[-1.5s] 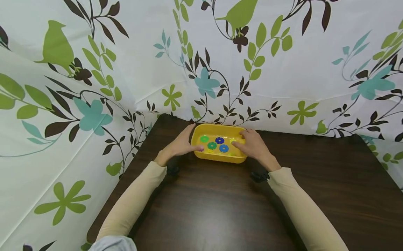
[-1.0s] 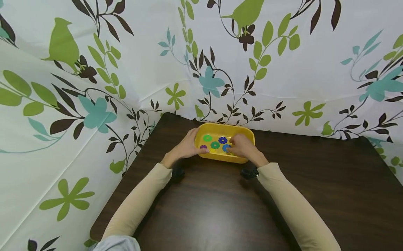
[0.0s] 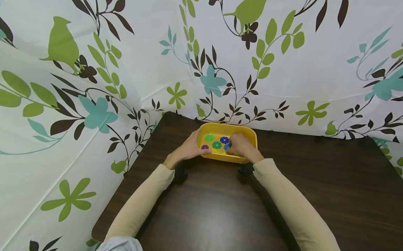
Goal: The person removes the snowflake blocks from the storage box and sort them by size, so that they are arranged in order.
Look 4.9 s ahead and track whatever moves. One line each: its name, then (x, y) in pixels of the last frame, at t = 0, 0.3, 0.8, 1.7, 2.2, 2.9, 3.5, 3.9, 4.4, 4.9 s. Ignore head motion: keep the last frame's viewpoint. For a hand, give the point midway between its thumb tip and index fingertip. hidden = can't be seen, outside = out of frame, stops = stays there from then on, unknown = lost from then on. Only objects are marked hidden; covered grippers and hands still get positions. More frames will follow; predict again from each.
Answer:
light blue snowflake block: (227, 147) (227, 147) (231, 146) (249, 144) (260, 145) (263, 148) (261, 150) stops
right hand: (229, 153) (229, 153) (230, 151) (247, 146) (259, 148) (262, 150) (259, 153) (258, 154) (262, 147) (251, 141)

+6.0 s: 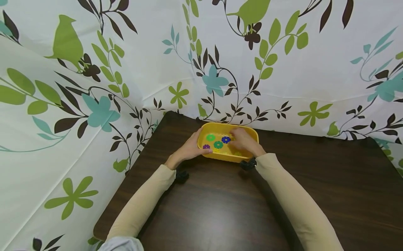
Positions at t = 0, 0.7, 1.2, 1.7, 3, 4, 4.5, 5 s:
dark blue snowflake block: (226, 139) (226, 140) (227, 141) (228, 140) (256, 141) (271, 152) stops
right hand: (228, 139) (224, 141) (227, 144) (226, 145) (255, 142) (270, 154) (271, 155) (268, 147)

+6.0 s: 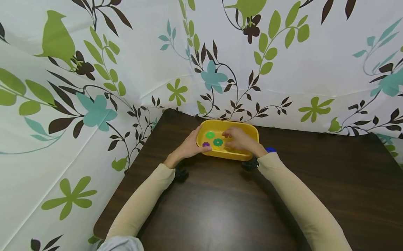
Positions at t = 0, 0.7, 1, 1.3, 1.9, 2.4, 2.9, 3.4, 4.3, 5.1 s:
dark green snowflake block: (218, 142) (218, 142) (218, 142) (219, 142) (224, 141) (234, 140) (246, 140) (263, 142) (282, 151) (283, 151)
right hand: (223, 141) (215, 143) (215, 144) (218, 146) (222, 143) (231, 142) (243, 143) (261, 144) (281, 153) (283, 153)

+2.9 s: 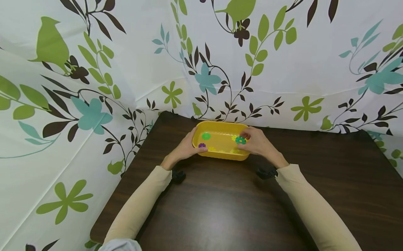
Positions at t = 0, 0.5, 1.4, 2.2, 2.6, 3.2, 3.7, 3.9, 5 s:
dark green snowflake block: (241, 140) (257, 141) (276, 150) stops
right hand: (238, 143) (256, 143) (275, 152) (277, 152) (266, 141) (226, 140) (212, 149) stops

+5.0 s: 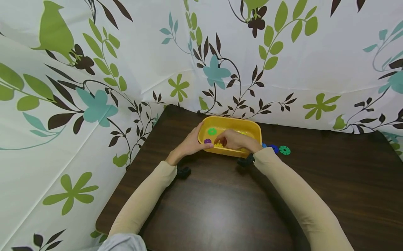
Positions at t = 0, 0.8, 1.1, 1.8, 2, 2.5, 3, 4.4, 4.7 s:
large yellow snowflake block: (219, 145) (225, 142) (231, 139) (255, 138) (263, 138) (283, 142) (298, 149) stops
right hand: (219, 146) (224, 144) (230, 141) (256, 139) (264, 140) (284, 145) (299, 151) stops

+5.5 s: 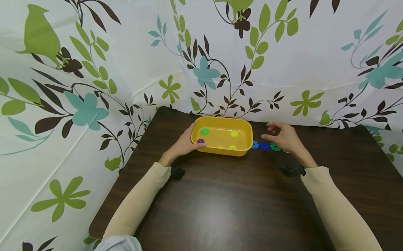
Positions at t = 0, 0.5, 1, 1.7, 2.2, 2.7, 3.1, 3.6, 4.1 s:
light green snowflake block: (205, 131) (205, 131) (205, 131) (205, 131) (203, 131) (203, 131) (205, 131) (210, 131) (225, 130)
right hand: (265, 132) (236, 132) (215, 133) (204, 136) (202, 136) (203, 136) (204, 136) (210, 135) (224, 132)

